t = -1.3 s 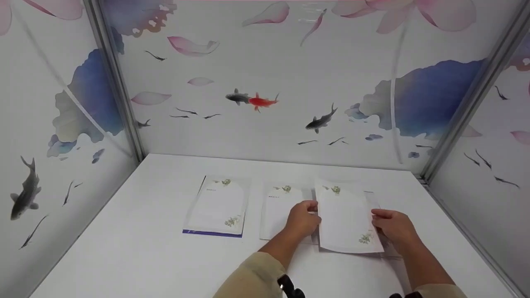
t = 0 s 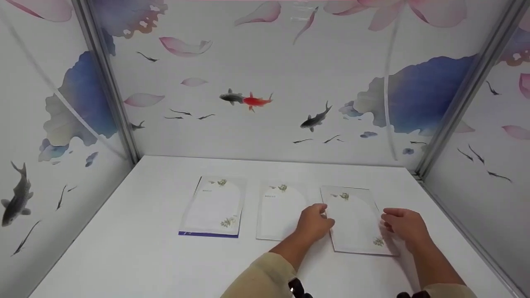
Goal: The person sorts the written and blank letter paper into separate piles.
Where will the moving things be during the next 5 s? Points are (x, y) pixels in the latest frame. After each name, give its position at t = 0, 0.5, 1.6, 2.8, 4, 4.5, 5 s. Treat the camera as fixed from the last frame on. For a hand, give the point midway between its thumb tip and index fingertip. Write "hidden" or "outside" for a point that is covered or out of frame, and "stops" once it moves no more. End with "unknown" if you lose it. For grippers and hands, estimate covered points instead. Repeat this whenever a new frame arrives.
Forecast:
left hand: (333, 213) (306, 200) (267, 195) (280, 220) (275, 215) (270, 205) (263, 200)
right hand: (386, 213) (350, 199) (308, 200) (299, 224) (302, 222) (309, 212) (313, 206)

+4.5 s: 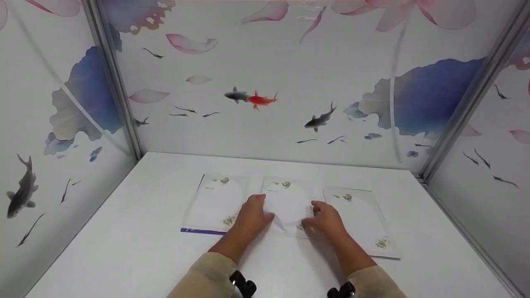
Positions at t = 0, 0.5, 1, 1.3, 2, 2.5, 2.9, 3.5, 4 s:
written floral letter paper: (289, 206) (287, 200) (279, 198) (260, 198) (223, 201) (216, 204) stops
left hand: (272, 204) (265, 199) (258, 195) (238, 193) (201, 197) (194, 199) (197, 195) (223, 189) (261, 189)
right hand: (311, 212) (315, 206) (309, 202) (290, 200) (253, 200) (248, 204) (253, 201) (283, 195) (314, 194)

